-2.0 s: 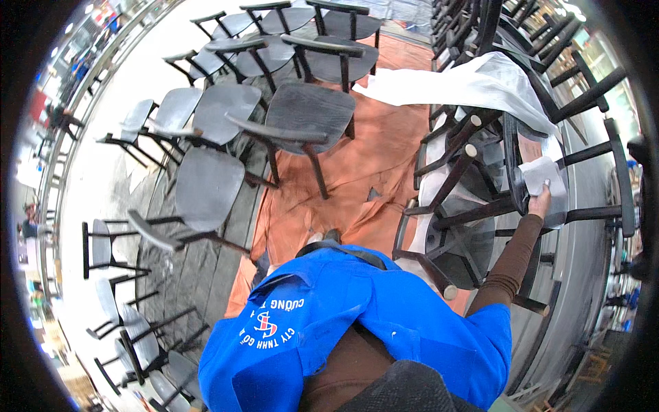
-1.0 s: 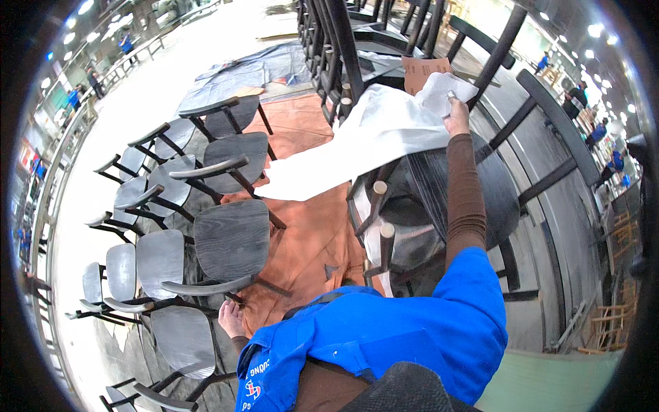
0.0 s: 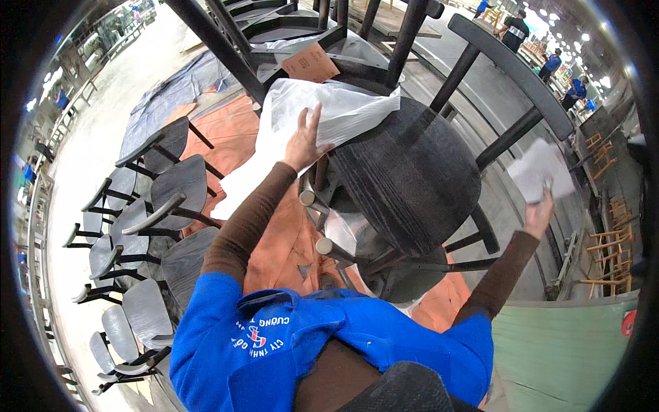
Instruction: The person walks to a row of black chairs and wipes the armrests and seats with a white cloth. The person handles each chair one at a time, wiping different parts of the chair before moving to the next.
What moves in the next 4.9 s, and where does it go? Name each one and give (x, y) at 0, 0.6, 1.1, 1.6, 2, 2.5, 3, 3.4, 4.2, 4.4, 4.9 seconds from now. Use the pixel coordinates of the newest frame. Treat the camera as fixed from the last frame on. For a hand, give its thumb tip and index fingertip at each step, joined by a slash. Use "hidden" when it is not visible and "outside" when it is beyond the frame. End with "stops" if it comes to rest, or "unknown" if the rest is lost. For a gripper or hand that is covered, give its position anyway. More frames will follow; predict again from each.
white cloth: (541, 171) (525, 206) (533, 318) (538, 266) (411, 96) (153, 201) hidden hidden outside outside outside
brown sandpaper sheet: (310, 65) (311, 59) (402, 73) (422, 156) (422, 156) hidden hidden hidden hidden hidden hidden
left hand: (327, 145)/(317, 107) (329, 82)/(322, 68) (378, 83)/(378, 76) (388, 139)/(388, 118) (228, 231)/(225, 225) (188, 359)/(183, 353) (164, 411)/(143, 386) outside/(181, 409) outside outside outside
right hand: (545, 181)/(544, 172) (536, 218)/(537, 205) (533, 335)/(539, 323) (543, 288)/(544, 274) (420, 118)/(427, 98) unknown

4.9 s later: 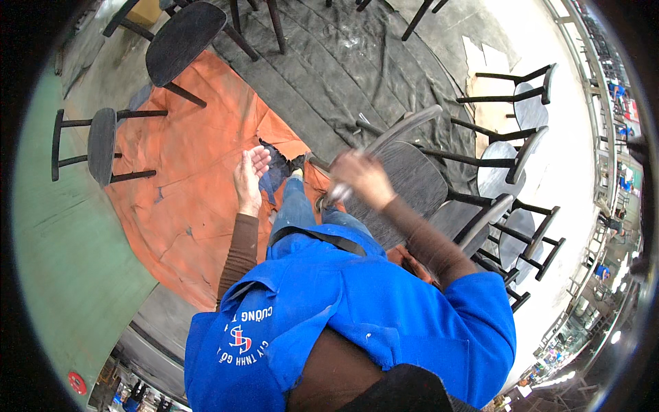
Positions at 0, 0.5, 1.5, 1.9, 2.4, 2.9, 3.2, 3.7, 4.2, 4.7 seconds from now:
white cloth: (344, 180) (375, 141) (388, 130) (333, 196) (411, 114) (413, 113) (370, 152) (421, 99) (424, 94) (423, 91)
black wooden chair: (404, 180) (404, 180) (404, 180) (404, 180) (388, 183) (396, 180) (397, 180) (397, 179) (395, 174) (401, 182)
left hand: (242, 151)/(260, 148) (230, 163)/(246, 156) (261, 141)/(278, 138) (303, 135)/(313, 140) (360, 128)/(365, 145) (364, 125)/(365, 141) (359, 126)/(361, 139) (363, 128)/(357, 130) (366, 130)/(363, 132) (371, 132)/(367, 128)
right hand: (358, 171)/(348, 162) (384, 146)/(377, 138) (387, 138)/(384, 124) (338, 207)/(337, 186) (397, 115)/(417, 117) (400, 114)/(422, 112) (367, 138)/(390, 132) (418, 98)/(417, 101) (422, 96)/(415, 101) (420, 91)/(415, 90)

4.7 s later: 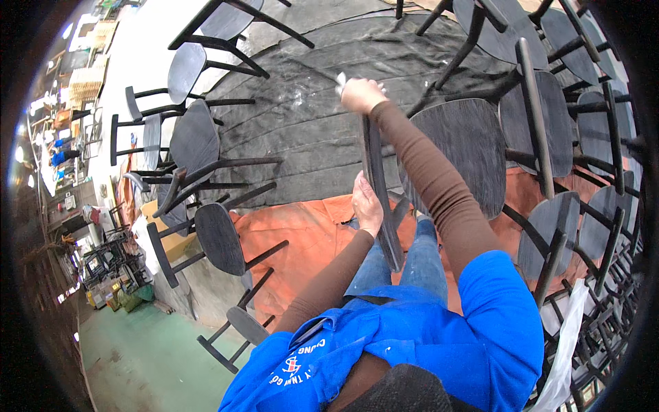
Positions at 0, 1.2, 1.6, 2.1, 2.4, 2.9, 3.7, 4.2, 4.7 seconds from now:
white cloth: (350, 87) (380, 172) (394, 231) (396, 237) (373, 137) (382, 215) (414, 266) (415, 282) (395, 245)
black wooden chair: (441, 160) (441, 160) (440, 159) (442, 164) (442, 166) (439, 169) (443, 181) (443, 181) (448, 184)
left hand: (363, 179)/(362, 171) (362, 177)/(354, 162) (362, 173)/(354, 159) (362, 170)/(357, 154) (362, 166)/(358, 150) (360, 163)/(380, 164) (339, 185)/(358, 180) (303, 192)/(323, 187) (347, 183)/(360, 178)
right hand: (347, 93)/(346, 93) (371, 183)/(376, 161) (385, 228)/(387, 208) (390, 240)/(386, 220) (368, 153)/(372, 127) (374, 213)/(375, 189) (402, 271)/(403, 252) (407, 278)/(408, 266) (417, 234)/(407, 226)

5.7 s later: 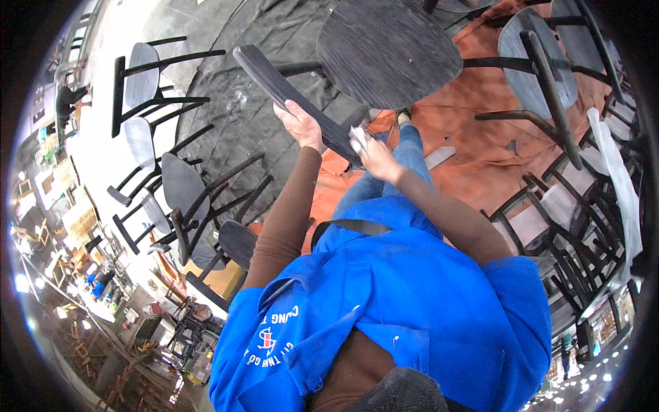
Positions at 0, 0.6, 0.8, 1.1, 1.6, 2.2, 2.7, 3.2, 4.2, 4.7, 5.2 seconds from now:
white cloth: (359, 139) (350, 140) (318, 110) (355, 137) (318, 92) (314, 88) (336, 104) (310, 85) (372, 108) (387, 139) (378, 144)
black wooden chair: (373, 62) (371, 60) (372, 60) (363, 57) (353, 54) (349, 52) (348, 54) (353, 52) (358, 58) (368, 66) (384, 59)
left hand: (287, 100)/(273, 101) (288, 102)/(275, 101) (280, 100)/(271, 98) (263, 87)/(271, 88) (270, 89)/(271, 90) (272, 89)/(270, 91) (270, 89)/(269, 91) (270, 90)/(269, 92) (266, 86)/(272, 88) (264, 83)/(270, 86) (263, 86)/(259, 85)
right hand: (353, 146)/(354, 140) (339, 139)/(335, 129) (321, 122)/(316, 110) (349, 144)/(343, 132) (307, 97)/(305, 99) (309, 93)/(305, 96) (321, 100)/(315, 102) (305, 92)/(302, 93) (380, 110)/(367, 108) (383, 141)/(377, 134) (375, 145)/(368, 139)

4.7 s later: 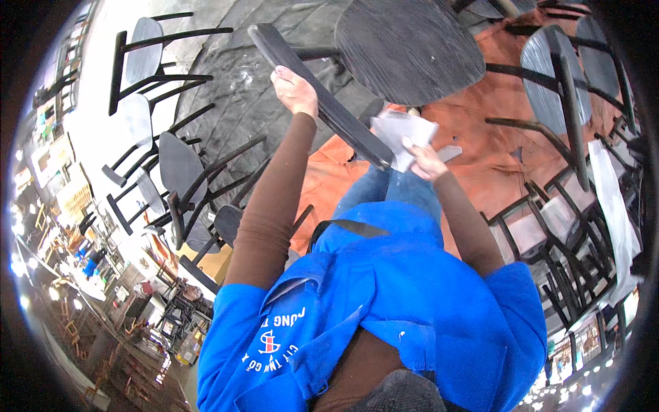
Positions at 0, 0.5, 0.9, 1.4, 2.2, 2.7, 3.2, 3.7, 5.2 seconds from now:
white cloth: (403, 137) (391, 140) (394, 141) (455, 111) (294, 25) (231, 4) (323, 57) (277, 150) (368, 216)
black wooden chair: (393, 60) (408, 54) (411, 52) (398, 48) (373, 38) (378, 44) (391, 44) (385, 57) (406, 210)
left hand: (278, 66)/(283, 69) (275, 68)/(270, 67) (273, 66)/(273, 68) (291, 70)/(288, 70) (292, 77)/(284, 78) (299, 75)/(290, 78) (285, 77)/(301, 66) (265, 154)/(272, 146) (378, 222)/(374, 206)
right hand: (399, 138)/(393, 131) (388, 141)/(381, 133) (392, 141)/(381, 133) (457, 114)/(450, 103) (290, 21)/(280, 28) outside/(226, 4) (327, 47)/(322, 54) (337, 82)/(341, 56) (459, 218)/(428, 217)

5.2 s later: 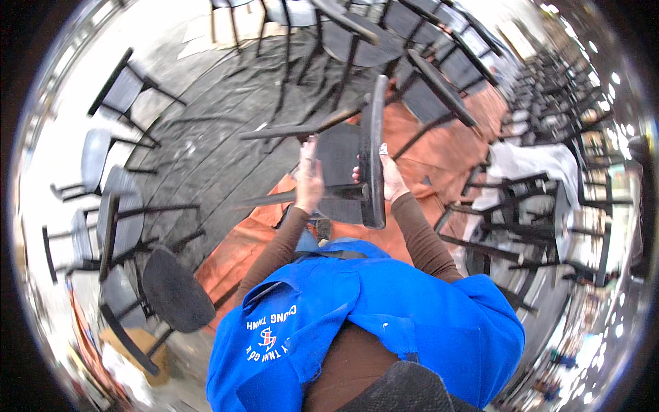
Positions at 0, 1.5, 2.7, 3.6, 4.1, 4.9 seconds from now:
white cloth: (310, 160) (369, 119) (375, 97) (376, 92) (377, 99) (377, 104)
left hand: (320, 164)/(313, 146) (376, 138)/(371, 115) (379, 120)/(381, 96) (379, 95)/(381, 80) (375, 106)/(376, 90) (372, 106)/(386, 92)
right hand: (383, 149)/(359, 161) (388, 165)/(371, 160) (376, 170)/(370, 163) (369, 168)/(377, 162) (368, 170)/(377, 166) (373, 171)/(385, 160)

